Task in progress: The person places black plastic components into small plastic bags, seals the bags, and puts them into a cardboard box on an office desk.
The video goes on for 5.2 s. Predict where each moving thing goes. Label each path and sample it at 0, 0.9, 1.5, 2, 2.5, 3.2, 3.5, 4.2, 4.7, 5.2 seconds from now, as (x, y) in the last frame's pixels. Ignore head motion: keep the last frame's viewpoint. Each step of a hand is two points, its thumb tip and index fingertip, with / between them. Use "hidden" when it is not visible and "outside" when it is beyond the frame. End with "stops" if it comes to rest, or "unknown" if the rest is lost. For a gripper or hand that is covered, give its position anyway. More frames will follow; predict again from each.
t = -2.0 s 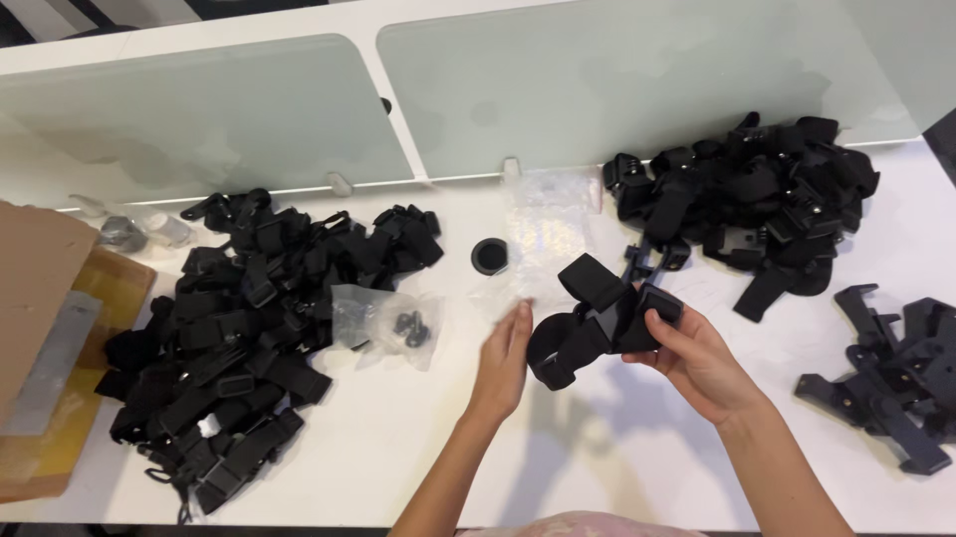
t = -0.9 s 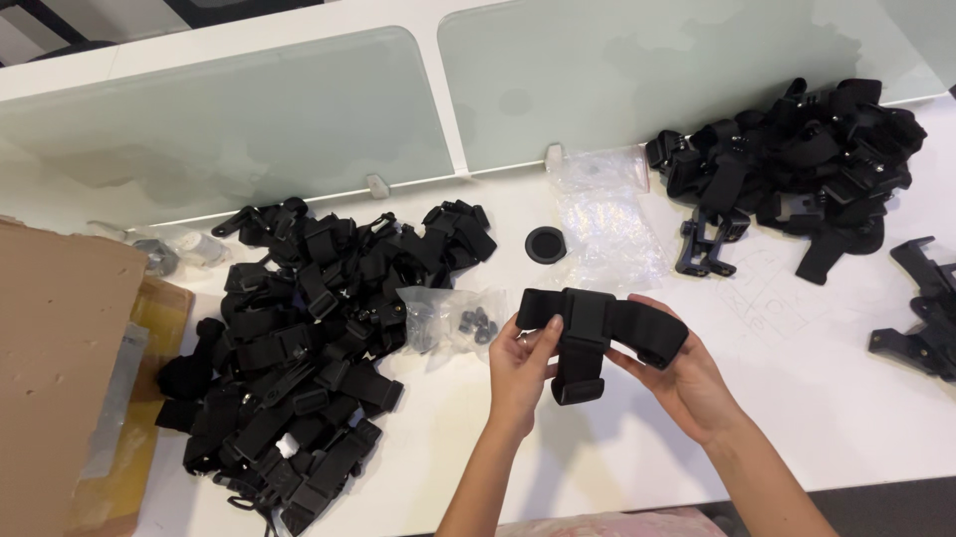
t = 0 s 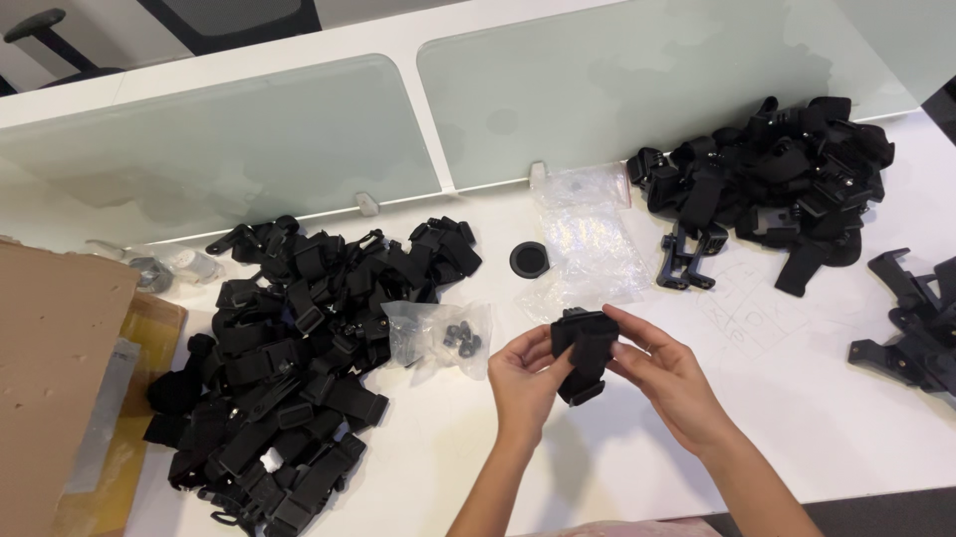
black head strap mount: (584, 348) (617, 359) (673, 346) (703, 327) (651, 312) (558, 356) (550, 368) (579, 379) (585, 387) (534, 391)
small clear zip bag: (544, 306) (544, 306) (544, 306) (585, 305) (601, 341) (551, 363) (542, 378) (581, 385) (584, 392) (547, 391)
left hand: (580, 347)/(563, 326) (617, 374)/(604, 335) (648, 353)/(613, 270) (600, 327)/(562, 246) (624, 370)/(583, 276) (579, 386)/(543, 307) (569, 398)/(550, 336) (549, 367)/(543, 370) (546, 376)/(540, 381) (514, 378)/(517, 369)
right hand: (618, 349)/(603, 313) (636, 357)/(612, 363) (695, 321)/(668, 333) (718, 323)/(708, 306) (658, 344)/(670, 286) (580, 370)/(593, 348) (565, 394)/(567, 346) (611, 408)/(600, 343) (636, 368)/(617, 354) (643, 390)/(614, 382)

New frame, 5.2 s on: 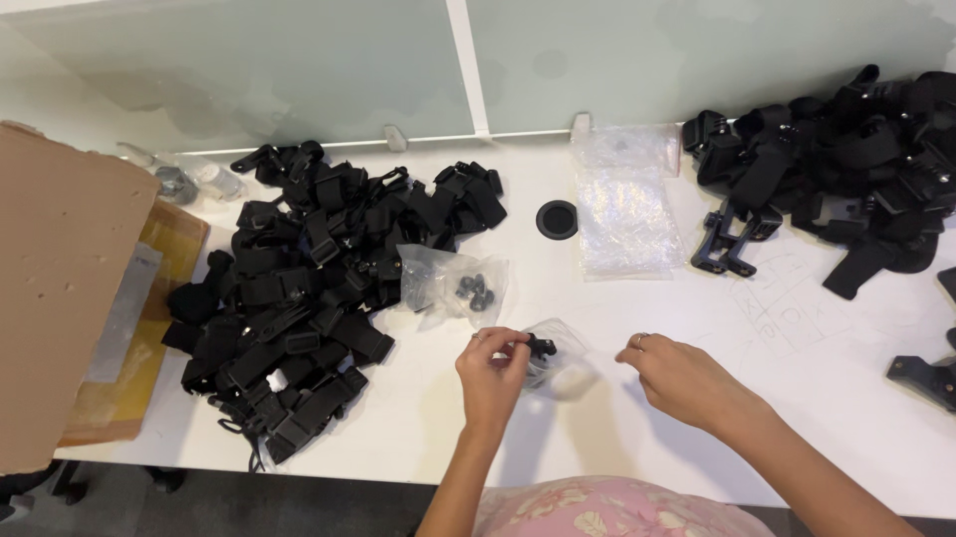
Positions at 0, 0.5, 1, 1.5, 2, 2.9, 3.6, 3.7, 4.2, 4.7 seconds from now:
black head strap mount: (538, 359) (534, 368) (566, 370) (569, 373) (559, 361) (506, 349) (471, 361) (469, 366) (418, 404) (383, 441)
small clear zip bag: (553, 359) (541, 372) (563, 372) (565, 373) (558, 363) (509, 351) (468, 367) (465, 370) (416, 408) (382, 443)
left hand: (519, 344)/(524, 335) (503, 359)/(505, 358) (519, 383)/(515, 368) (509, 367)/(506, 356) (513, 361)/(513, 344) (483, 352)/(481, 348) (462, 355)/(458, 351) (459, 357)/(454, 354) (412, 397)/(407, 395) (369, 428)/(361, 426)
right hand: (653, 374)/(625, 361) (588, 376)/(581, 370) (610, 369)/(592, 357) (608, 365)/(597, 343) (604, 352)/(590, 339) (546, 346)/(547, 339) (498, 372)/(502, 350) (495, 368)/(504, 364) (441, 396)/(439, 387) (392, 415)/(396, 403)

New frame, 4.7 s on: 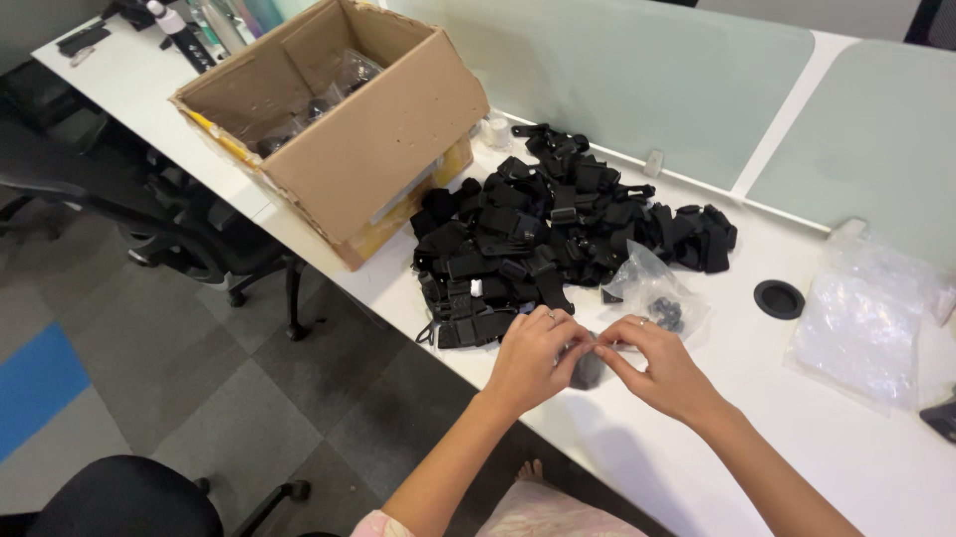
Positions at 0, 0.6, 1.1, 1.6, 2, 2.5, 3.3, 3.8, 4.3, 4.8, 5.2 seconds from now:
black head strap mount: (584, 365) (537, 317) (456, 202) (337, 50) (331, 46) (360, 93) (370, 98) hidden hidden hidden hidden
small clear zip bag: (586, 365) (537, 317) (456, 199) (352, 27) (341, 38) (363, 87) (372, 91) hidden hidden hidden hidden
left hand: (586, 347)/(582, 341) (535, 292)/(510, 291) (442, 167)/(406, 168) (336, 38)/(331, 25) (328, 33)/(327, 44) (354, 69)/(346, 70) (376, 93)/(363, 80) (401, 25)/(394, 7) (587, 259)/(584, 219) (659, 389)/(665, 336) (730, 401)/(745, 362)
right hand: (600, 352)/(603, 347) (550, 296)/(571, 290) (463, 176)/(499, 189) outside/(400, 38) (384, 66)/(391, 56) (379, 67)/(386, 58) (380, 66)/(386, 59) (463, 132)/(471, 100) (697, 316)/(711, 286) (736, 459)/(781, 426) (733, 471)/(777, 436)

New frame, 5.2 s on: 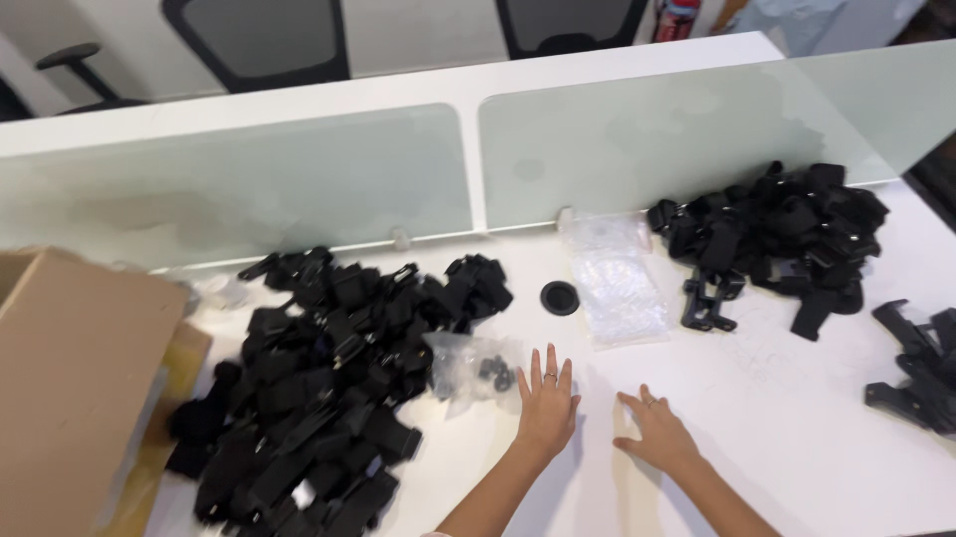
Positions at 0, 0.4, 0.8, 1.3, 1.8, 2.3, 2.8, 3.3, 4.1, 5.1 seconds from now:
small clear zip bag: hidden (629, 290) (621, 294) (618, 294) (663, 312) (648, 364) (660, 353) (689, 348) (684, 341) (652, 319)
black head strap mount: hidden hidden hidden hidden hidden hidden hidden hidden (756, 243) (712, 241)
left hand: (577, 399)/(567, 360) (631, 350)/(627, 315) (605, 329)/(604, 325) (619, 327)/(614, 313) (625, 302)/(642, 308) (592, 337)/(594, 338) (668, 346)/(654, 339) (688, 342)/(680, 341) (659, 338)/(649, 329) (609, 312)/(614, 286)
right hand: (614, 444)/(621, 391) (645, 420)/(647, 405) (700, 405)/(687, 401) (706, 379)/(694, 382) (701, 314)/(677, 312) (696, 344)/(683, 343) (664, 357)/(663, 358) (698, 352)/(694, 353) (711, 342)/(708, 343) (692, 266)/(729, 226)

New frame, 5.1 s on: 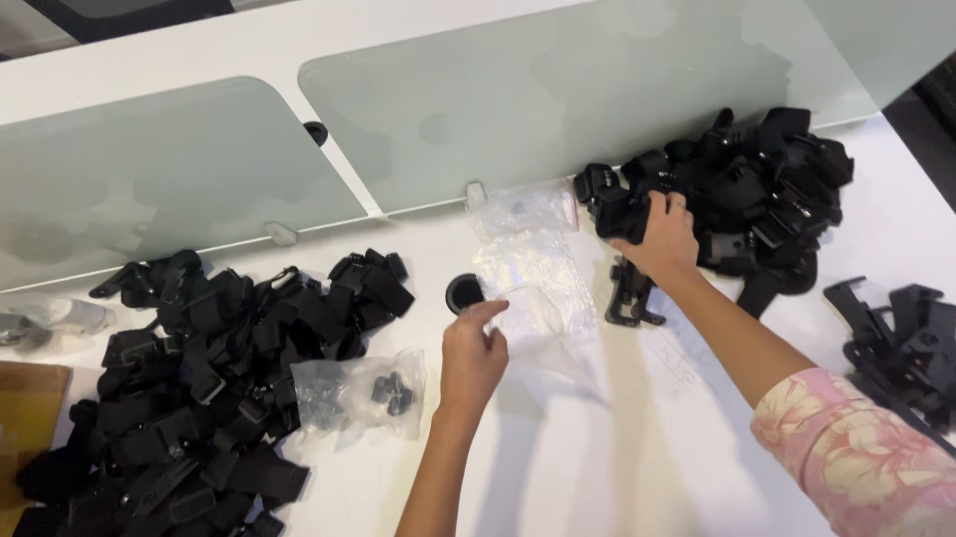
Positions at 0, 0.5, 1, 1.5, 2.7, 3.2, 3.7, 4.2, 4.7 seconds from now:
small clear zip bag: (541, 343) (521, 324) (541, 343) (544, 363) hidden hidden hidden (529, 408) (543, 378)
black head strap mount: (635, 216) (653, 223) (692, 234) (636, 321) (571, 378) (569, 383) (574, 379) (589, 390) (647, 345)
left hand: (493, 333)/(501, 299) (485, 348)/(470, 293) (501, 364)/(490, 309) (519, 370)/(517, 329) (528, 400)/(554, 373) (552, 370)/(562, 366) (567, 382)/(519, 332) (592, 413)/(585, 361) (560, 400)/(520, 348)
right hand: (614, 246)/(655, 195) (660, 207)/(671, 185) (736, 266)/(727, 247) (647, 330)/(632, 327) (604, 371)/(579, 347) (569, 431)/(570, 383) (585, 390)/(587, 390) (613, 348)/(588, 351) (682, 322)/(655, 330)

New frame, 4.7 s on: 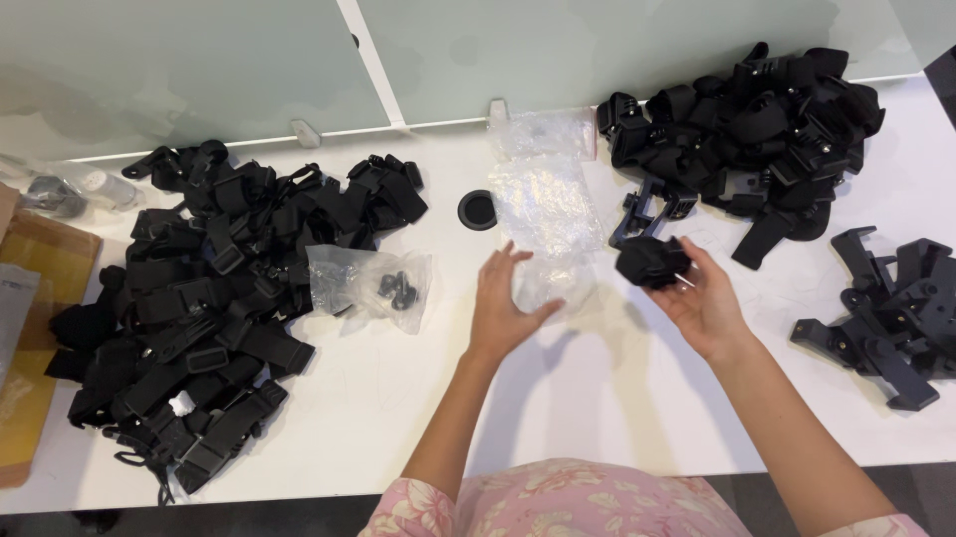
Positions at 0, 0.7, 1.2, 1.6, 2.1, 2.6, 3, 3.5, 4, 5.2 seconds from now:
small clear zip bag: (550, 283) (566, 326) (563, 308) (571, 299) (568, 294) (562, 293) (566, 308) (563, 323) (565, 320) (543, 329)
black head strap mount: (651, 263) (633, 256) (593, 295) (590, 285) (578, 280) (570, 294) (562, 306) (560, 321) (561, 321) (535, 329)
left hand: (563, 307)/(530, 256) (538, 298)/(535, 292) (555, 299)/(568, 275) (559, 313)/(568, 259) (556, 309)/(556, 257) (564, 314)/(574, 259) (540, 310)/(561, 269) (529, 322)/(559, 282) (532, 324)/(565, 291) (513, 328)/(537, 298)
right hand: (688, 241)/(661, 254) (673, 232)/(643, 243) (609, 255)/(592, 282) (614, 251)/(588, 274) (577, 279)/(596, 271) (565, 290)/(583, 286) (593, 310)/(592, 303) (583, 332)/(586, 324) (595, 349)/(587, 342) (595, 344)/(579, 332)

